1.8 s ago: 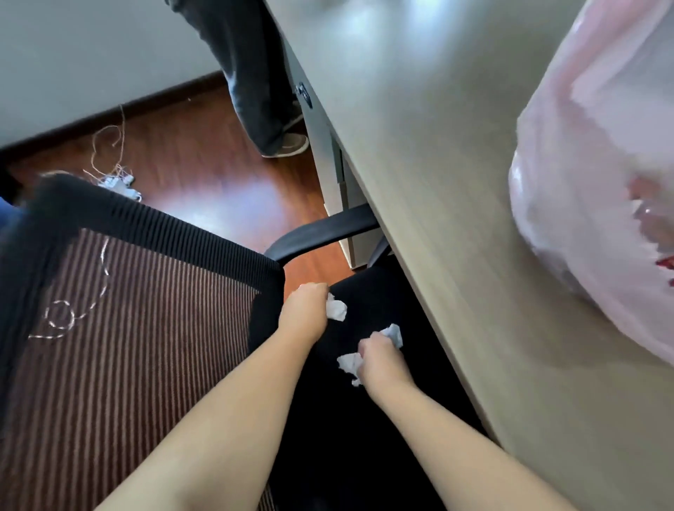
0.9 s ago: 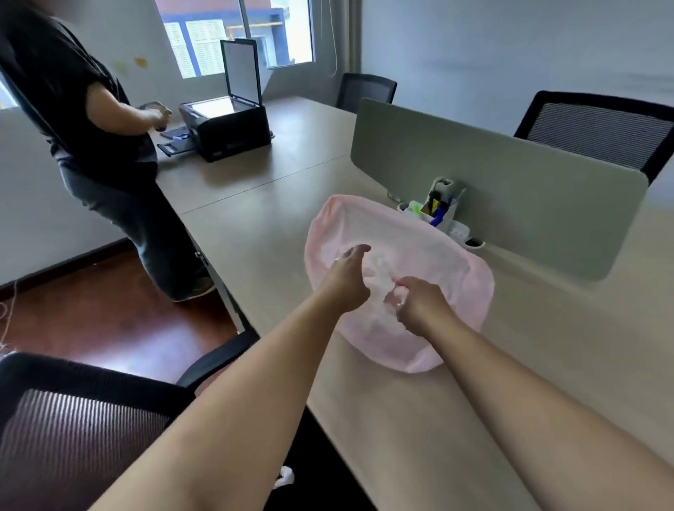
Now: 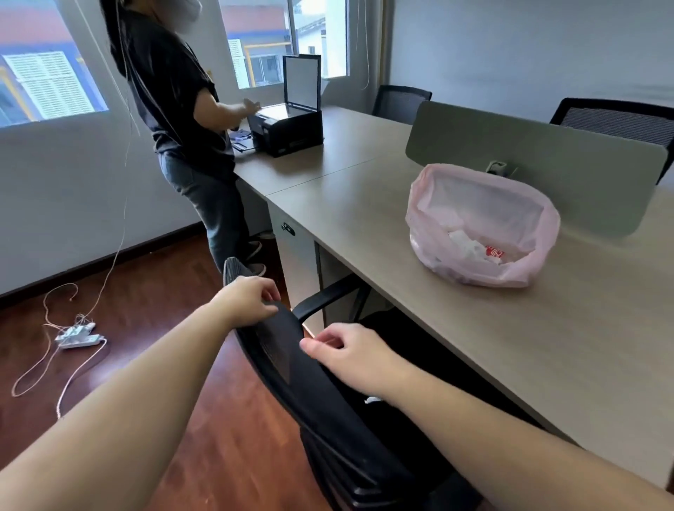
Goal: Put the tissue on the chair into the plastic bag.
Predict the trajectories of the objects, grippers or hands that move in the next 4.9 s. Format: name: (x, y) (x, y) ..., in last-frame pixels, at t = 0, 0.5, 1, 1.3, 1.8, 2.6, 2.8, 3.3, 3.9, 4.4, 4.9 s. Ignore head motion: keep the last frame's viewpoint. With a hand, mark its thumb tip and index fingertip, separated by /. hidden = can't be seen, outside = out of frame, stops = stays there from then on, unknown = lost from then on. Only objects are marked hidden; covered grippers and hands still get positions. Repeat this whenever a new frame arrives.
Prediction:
black mesh office chair: (342, 406) (324, 412) (323, 397) (315, 381) (305, 377) (315, 358) (319, 353) (322, 382) (340, 370) (392, 332) (399, 331)
small white tissue scrap: (373, 399) (371, 395) (370, 391) (373, 411) (358, 426) (463, 245) hidden hidden hidden hidden hidden
left hand: (274, 309)/(277, 303) (259, 306)/(260, 297) (244, 282)/(226, 246) (243, 282)/(226, 246) (242, 292)/(226, 257) (241, 291)/(223, 259) (249, 287)/(232, 257) (270, 306)/(258, 327) (303, 295)/(283, 305) (369, 257)/(353, 263) (374, 260)/(362, 266)
right hand: (299, 341)/(310, 345) (267, 400)/(280, 387) (366, 366)/(359, 369) (371, 396)/(361, 393) (357, 404)/(361, 404) (468, 225)/(470, 214) (453, 239)/(452, 226) (256, 380)/(282, 337) (317, 386)/(307, 325) (391, 315)/(408, 313) (401, 307)/(415, 307)

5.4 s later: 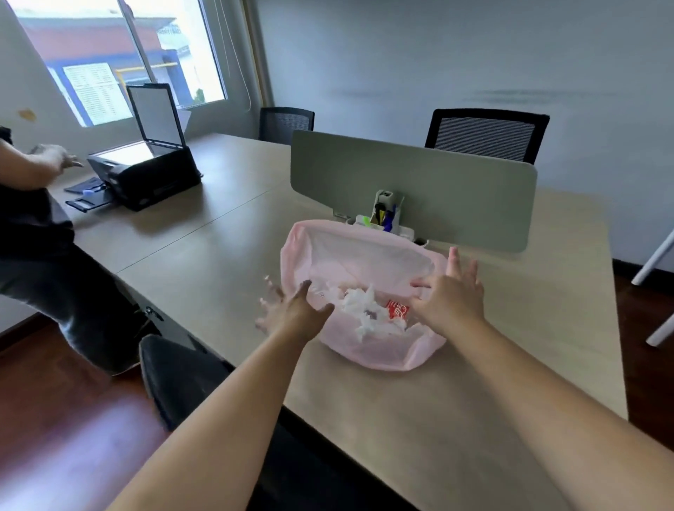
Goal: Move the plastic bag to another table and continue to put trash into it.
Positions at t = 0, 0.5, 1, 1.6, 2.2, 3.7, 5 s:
pink plastic bag: (366, 295) (385, 255) (508, 299) outside outside (590, 155) (547, 182)
crumpled white tissue: hidden hidden hidden hidden hidden (563, 175) (457, 235)
left hand: (332, 305)/(308, 280) (307, 265)/(308, 236) (394, 269)/(414, 224) outside outside (589, 144)/(572, 124) (480, 223)/(460, 212)
right hand: (410, 296)/(411, 283) (476, 227)/(474, 207) outside unknown

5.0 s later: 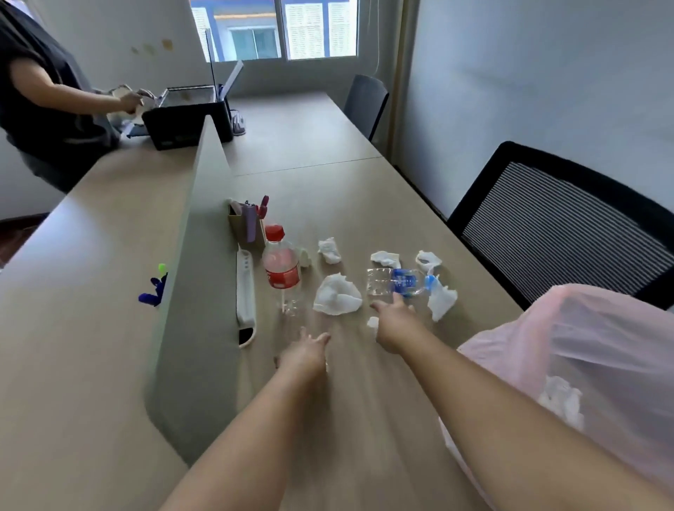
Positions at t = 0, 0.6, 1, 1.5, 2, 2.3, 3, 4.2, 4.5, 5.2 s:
red-label cola bottle: (282, 271) (282, 271) (282, 271) (282, 271) (282, 271) (282, 271) (279, 266) (368, 190) (614, 306) (561, 423)
blue-label water bottle: (398, 281) (398, 281) (398, 281) (398, 281) (398, 281) (398, 281) (389, 286) (456, 191) (622, 321) (549, 382)
crumpled white tissue: (316, 363) (341, 336) hidden hidden hidden hidden hidden hidden hidden hidden
large crumpled white tissue: (337, 295) (332, 296) (345, 300) (572, 292) hidden hidden hidden hidden hidden hidden
small white tissue wad: (374, 322) (376, 345) (370, 323) (614, 308) hidden hidden hidden hidden hidden hidden
left hand: (321, 375)/(328, 335) (343, 331)/(343, 299) (337, 299)/(336, 299) (581, 302)/(575, 295) (649, 429)/(644, 370) (597, 326)/(597, 299) (311, 252)/(261, 228) (360, 99)/(348, 108) outside/(665, 185) (561, 480)/(571, 464)
right hand: (390, 328)/(369, 301) (381, 343)/(384, 338) (383, 317)/(380, 315) (637, 309)/(608, 313) outside outside/(642, 362) (382, 274)/(374, 258) (448, 171)/(489, 142) outside (602, 434)/(624, 386)

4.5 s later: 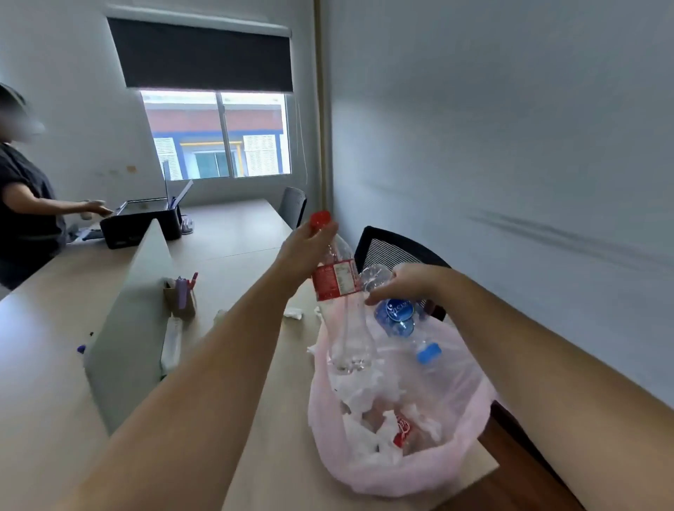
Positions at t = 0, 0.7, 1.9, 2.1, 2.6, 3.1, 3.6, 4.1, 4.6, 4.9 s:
red-label cola bottle: (338, 287) (374, 387) (382, 393) stops
blue-label water bottle: (398, 313) (406, 381) (426, 397) stops
crumpled white tissue: (251, 313) (251, 313) (251, 313) (251, 313) (251, 313) (256, 309) (255, 293) (277, 327) (272, 351) (270, 310)
crumpled white tissue: (293, 313) (293, 313) (293, 313) (293, 313) (293, 313) (292, 318) (295, 295) (316, 334) (308, 351) (310, 306)
pointed crumpled white tissue: (313, 349) (313, 349) (313, 349) (313, 349) (313, 349) (313, 349) (313, 349) (313, 349) (311, 354) (312, 309)
left hand: (336, 220)/(339, 231) (374, 422)/(378, 410) (324, 302)/(318, 277) (274, 303)/(264, 275) (244, 326)/(222, 300) (262, 318)/(260, 314) (252, 297)/(254, 299) (272, 330)/(273, 329) (267, 353)/(267, 355) (266, 312)/(268, 312)
right hand: (365, 301)/(389, 291) (408, 394)/(425, 363) (390, 287)/(379, 288) (351, 280)/(343, 272) (303, 310)/(311, 293) (296, 317)/(303, 313) (303, 289)/(303, 289) (328, 324)/(330, 323) (314, 357)/(316, 349) (314, 300)/(319, 298)

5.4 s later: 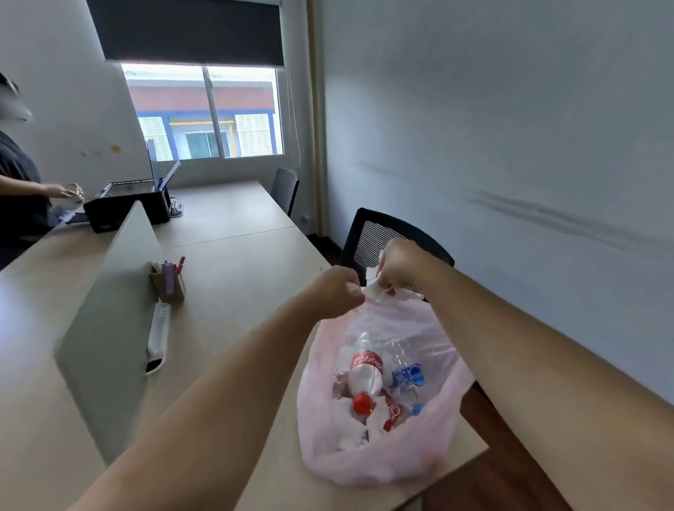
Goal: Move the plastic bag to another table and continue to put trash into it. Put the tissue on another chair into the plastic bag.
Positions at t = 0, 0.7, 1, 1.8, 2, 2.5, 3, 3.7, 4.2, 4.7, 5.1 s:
pink plastic bag: (381, 388) (381, 388) (381, 388) (332, 324) (302, 299) (286, 307) (255, 312) stops
black mesh office chair: (390, 237) (390, 237) (390, 237) (390, 237) (390, 237) (390, 237) (390, 237) (458, 272) (424, 275) (443, 281) (460, 285)
left hand: (354, 292)/(356, 299) (359, 338)/(355, 333) (349, 401)/(338, 367) (245, 297)/(250, 262) (220, 285)/(220, 250) (233, 290)/(226, 263) (360, 237)/(347, 223) (426, 233)/(405, 237) (436, 228)/(401, 223) (478, 217)/(443, 213) (509, 210)/(475, 206)
right hand: (386, 290)/(383, 286) (426, 297)/(426, 298) (446, 361)/(456, 354) (407, 276)/(397, 261) (368, 258)/(362, 243) (337, 269)/(326, 257) (429, 232)/(423, 230) (443, 256)/(440, 254) (441, 253)/(426, 246) (491, 236)/(473, 232) (524, 226)/(507, 223)

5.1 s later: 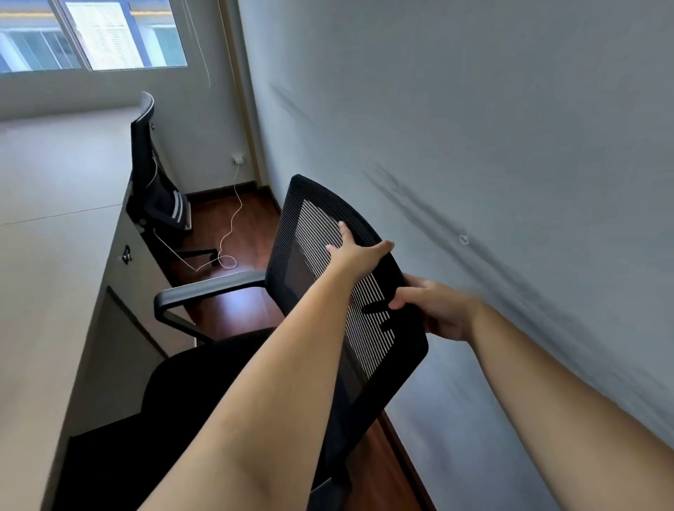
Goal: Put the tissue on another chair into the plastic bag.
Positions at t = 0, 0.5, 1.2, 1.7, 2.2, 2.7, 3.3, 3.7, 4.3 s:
black mesh office chair: (305, 363) (323, 362) (323, 362) (323, 362) (323, 362) (323, 362) (323, 362) (323, 362) (317, 349)
bunch of white tissues: hidden (284, 403) (267, 406) (255, 407) (128, 372) outside hidden hidden hidden
twisted white tissue: hidden (318, 388) (291, 391) (289, 383) (197, 311) outside hidden hidden hidden
left hand: (392, 241)/(337, 220) (327, 264)/(300, 253) (269, 440)/(277, 404) (250, 415)/(257, 416) (133, 369)/(147, 365) outside outside outside (430, 236)/(372, 225)
right hand: (391, 309)/(365, 286) (359, 245)/(366, 207) (310, 403)/(279, 386) (296, 379)/(292, 381) (221, 304)/(209, 305) outside outside (65, 253)/(58, 251) (420, 287)/(416, 258)

